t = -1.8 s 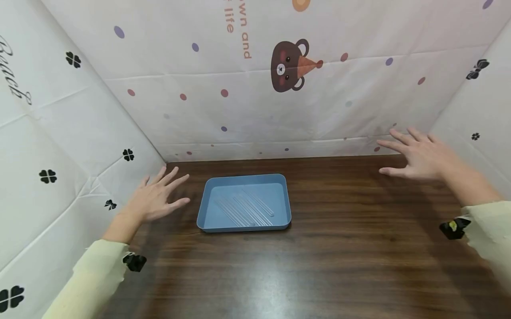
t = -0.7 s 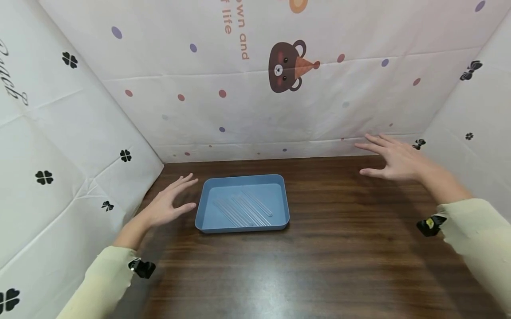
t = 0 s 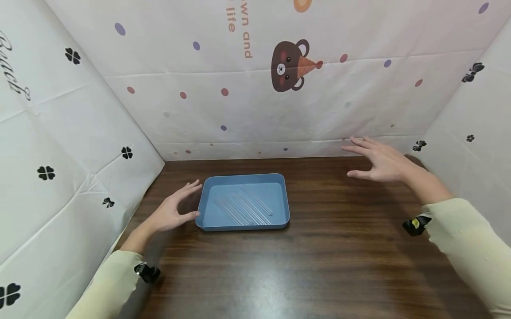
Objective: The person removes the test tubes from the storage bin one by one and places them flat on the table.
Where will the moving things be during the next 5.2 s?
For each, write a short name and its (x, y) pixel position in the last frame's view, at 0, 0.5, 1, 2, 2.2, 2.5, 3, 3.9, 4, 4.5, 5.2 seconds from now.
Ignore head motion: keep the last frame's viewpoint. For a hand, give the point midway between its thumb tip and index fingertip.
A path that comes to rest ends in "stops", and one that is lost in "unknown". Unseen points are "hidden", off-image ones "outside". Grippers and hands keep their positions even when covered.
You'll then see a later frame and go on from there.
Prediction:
right hand: (349, 162) (342, 164) (337, 165) (319, 168) (315, 169) (308, 171) (296, 172) (275, 183) (273, 184) (264, 186) (255, 187)

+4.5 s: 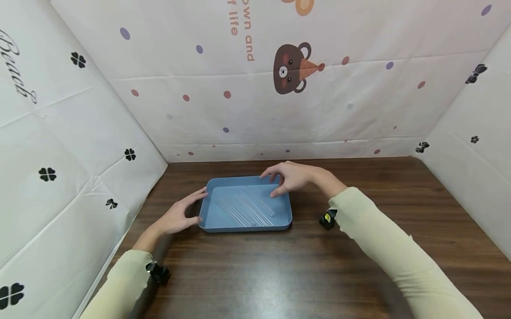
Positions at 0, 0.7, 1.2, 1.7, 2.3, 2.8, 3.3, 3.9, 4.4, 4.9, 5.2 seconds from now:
right hand: (266, 188) (258, 189) (254, 192) (253, 193) (251, 197) (251, 199) (251, 200) (252, 200) (252, 196) stops

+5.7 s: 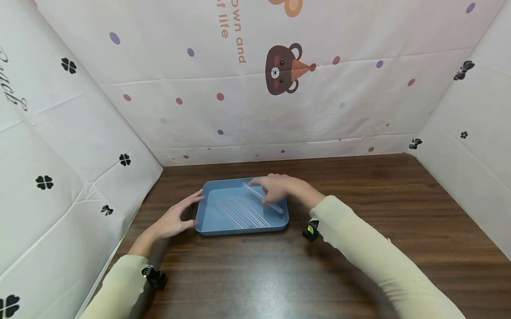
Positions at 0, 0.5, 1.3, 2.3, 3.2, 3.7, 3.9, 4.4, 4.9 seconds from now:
clear glass test tube: (263, 198) (273, 196) (291, 192) (309, 190) (315, 194) (317, 198) stops
right hand: (256, 195) (265, 192) (284, 188) (304, 183) (312, 186) (314, 191) (315, 192) stops

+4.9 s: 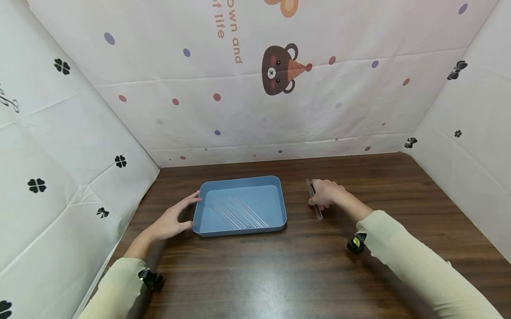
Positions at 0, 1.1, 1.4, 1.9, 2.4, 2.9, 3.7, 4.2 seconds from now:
right hand: (312, 195) (312, 192) (311, 188) (308, 183) (303, 183) (296, 185) (282, 184) (272, 185)

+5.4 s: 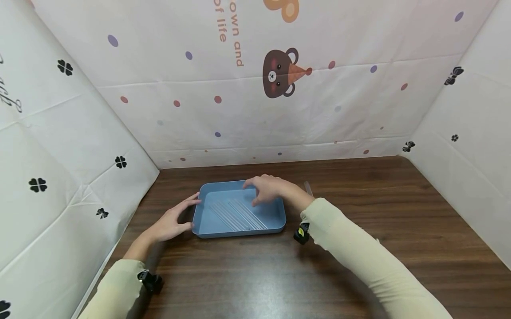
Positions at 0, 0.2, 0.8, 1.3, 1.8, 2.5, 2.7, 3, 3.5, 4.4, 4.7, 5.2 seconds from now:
clear glass test tube: (252, 214) (252, 214) (252, 214) (252, 214) (253, 214) (253, 214) (253, 213) (254, 213) (255, 211) (254, 203) (255, 203) (258, 203)
right hand: (247, 198) (246, 202) (245, 211) (244, 212) (243, 212) (243, 212) (244, 212) (244, 212) (245, 210) (246, 200) (247, 200) (250, 199)

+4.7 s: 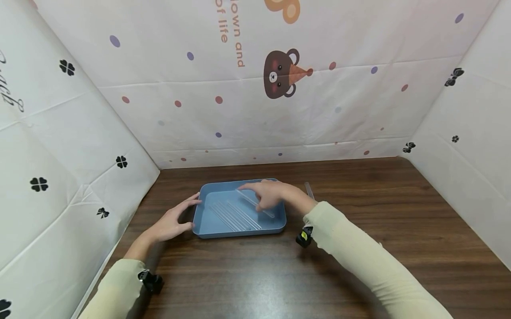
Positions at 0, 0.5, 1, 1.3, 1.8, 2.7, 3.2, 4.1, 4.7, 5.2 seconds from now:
clear glass test tube: (255, 203) (258, 202) (266, 203) (270, 202) (275, 198) (291, 197) (301, 197) (318, 197) (324, 194) (328, 192)
right hand: (248, 200) (250, 199) (258, 199) (262, 198) (268, 194) (286, 193) (296, 192) (315, 191) (321, 188) (325, 185)

